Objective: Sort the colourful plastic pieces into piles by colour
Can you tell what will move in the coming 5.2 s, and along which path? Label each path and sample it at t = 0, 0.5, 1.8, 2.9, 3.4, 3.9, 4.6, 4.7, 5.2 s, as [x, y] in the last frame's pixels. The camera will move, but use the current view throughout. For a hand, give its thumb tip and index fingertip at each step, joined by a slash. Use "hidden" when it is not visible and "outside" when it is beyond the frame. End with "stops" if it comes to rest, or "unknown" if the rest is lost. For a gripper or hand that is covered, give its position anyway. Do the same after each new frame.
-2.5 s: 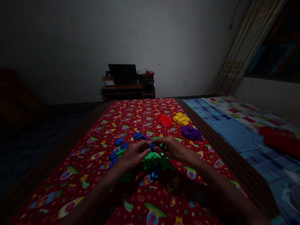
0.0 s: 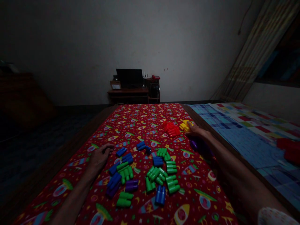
purple plastic piece: [112, 191] [112, 191] [114, 189] [196, 134] [206, 141] hidden hidden hidden hidden
purple plastic piece: [132, 186] [132, 186] hidden [147, 165] [162, 162] [161, 160] [155, 152] [154, 151] [181, 140]
left hand: [111, 148]/[114, 148] [111, 149]/[114, 148] [121, 152]/[124, 148] [150, 171]/[149, 163] [164, 167]/[165, 158] [162, 165]/[163, 159] [158, 158]/[157, 149] [159, 158]/[155, 149] [160, 157]/[159, 159]
right hand: [184, 135]/[188, 122] [186, 131]/[189, 120] [126, 189]/[116, 186] [196, 138]/[192, 136] [206, 138]/[204, 137] unknown

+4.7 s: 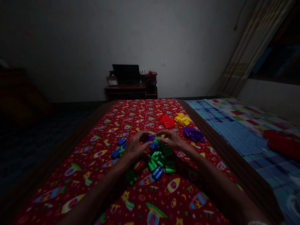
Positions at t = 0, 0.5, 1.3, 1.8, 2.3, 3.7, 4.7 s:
purple plastic piece: [150, 138] [175, 129] [195, 129] hidden hidden hidden hidden
pile of red plastic pieces: [167, 121] [167, 121] [167, 121] [167, 121] [167, 121] [167, 121] [161, 120]
left hand: [154, 143]/[151, 137] [155, 142]/[155, 145] [149, 139]/[150, 142] [142, 135]/[143, 137] [145, 136]/[145, 139] [115, 138]/[118, 136] [115, 138]/[119, 138]
right hand: [157, 141]/[155, 137] [175, 127]/[173, 129] [193, 121]/[191, 121] [212, 128]/[209, 126] [204, 129]/[201, 128] [162, 128]/[168, 117] [155, 123]/[161, 112]

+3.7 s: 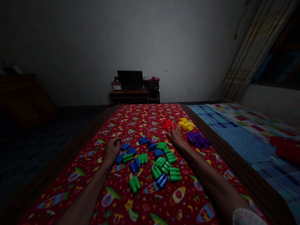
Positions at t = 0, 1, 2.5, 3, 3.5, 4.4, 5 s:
green plastic piece: [162, 146] [162, 146] [162, 146] [162, 143] [170, 136] stops
right hand: [166, 133]/[171, 121] [159, 127]/[165, 116] [160, 124]/[159, 125] [163, 146]/[160, 141] [167, 145]/[165, 143] [170, 159]/[166, 156] [162, 156]/[162, 152]

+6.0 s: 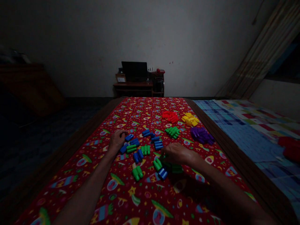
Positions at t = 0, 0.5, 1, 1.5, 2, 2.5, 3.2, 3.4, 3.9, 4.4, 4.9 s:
green plastic piece: [166, 157] [175, 138] [176, 138] hidden hidden hidden hidden hidden hidden hidden hidden
green plastic piece: [177, 167] [177, 167] [174, 164] [181, 130] [180, 131] [179, 133] hidden hidden hidden hidden hidden
green plastic piece: [157, 164] [157, 164] [157, 164] [157, 164] [157, 164] [157, 158] [172, 127] hidden hidden hidden hidden
green plastic piece: [145, 150] [145, 150] [145, 150] [145, 150] [145, 150] [145, 150] [145, 150] [145, 150] [152, 138] [168, 132] [168, 132]
right hand: [166, 160]/[164, 156] [175, 136]/[173, 135] [175, 169]/[169, 161] [178, 130]/[177, 123] [167, 138]/[166, 138] [158, 160]/[153, 156] [169, 125]/[167, 124] [156, 137]/[150, 135] [154, 143]/[148, 136] [170, 129]/[167, 124] [125, 154]/[123, 151]

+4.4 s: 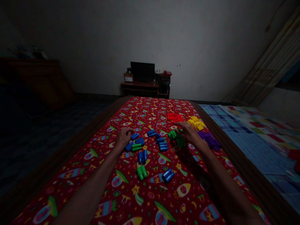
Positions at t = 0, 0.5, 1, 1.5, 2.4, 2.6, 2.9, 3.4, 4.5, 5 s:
green plastic piece: [136, 147] [134, 146] [135, 146] [176, 133] hidden hidden hidden hidden hidden hidden
green plastic piece: [142, 173] [142, 173] [142, 173] [142, 173] [141, 166] [141, 164] [141, 162] [177, 132] hidden hidden
blue plastic piece: [168, 176] [168, 176] [168, 176] [168, 176] [168, 176] [168, 176] [168, 176] [168, 176] [163, 170] hidden
left hand: [130, 132]/[133, 133] [130, 132]/[133, 133] [130, 132]/[133, 132] [129, 132]/[133, 132] [129, 132]/[133, 132] [130, 132]/[133, 132] [130, 132]/[133, 133] [129, 132]/[133, 132] [136, 130]/[138, 126] [144, 132]/[149, 131]
right hand: [176, 131]/[173, 126] [130, 152]/[128, 149] [136, 148]/[132, 147] [172, 134]/[168, 135] [134, 186]/[132, 182] [142, 183]/[138, 180] [148, 171]/[140, 169] [179, 135]/[174, 129] [161, 178]/[159, 153] [148, 147]/[146, 134]

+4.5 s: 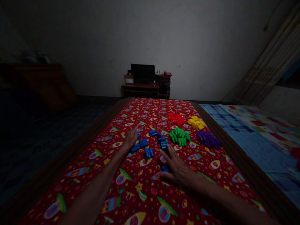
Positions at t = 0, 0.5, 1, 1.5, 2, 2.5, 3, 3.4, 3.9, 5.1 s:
bunch of blue plastic pieces: hidden [148, 149] [153, 159] [160, 173] stops
blue plastic piece: hidden hidden [160, 142] [186, 151] [184, 150] [195, 155] [199, 157] [202, 160] stops
blue plastic piece: hidden hidden hidden [159, 163] [159, 163] [159, 163] [159, 163] [158, 161] [199, 146] hidden
blue plastic piece: hidden hidden hidden [159, 155] [159, 155] [159, 155] [159, 155] [159, 155] [159, 155] [182, 149]
left hand: [138, 130]/[140, 127] [146, 132]/[151, 131] [150, 136]/[155, 140] [150, 139]/[154, 141] [146, 140]/[151, 141] [145, 140]/[149, 141] [147, 142]/[149, 143] stops
right hand: [163, 176]/[161, 152] [150, 146]/[148, 134] [163, 143]/[160, 139] [190, 150]/[186, 151] [189, 153]/[187, 153] [196, 158]/[192, 156] [196, 156]/[194, 159] [159, 173]/[155, 167] [200, 150]/[196, 148] [184, 154]/[181, 149]

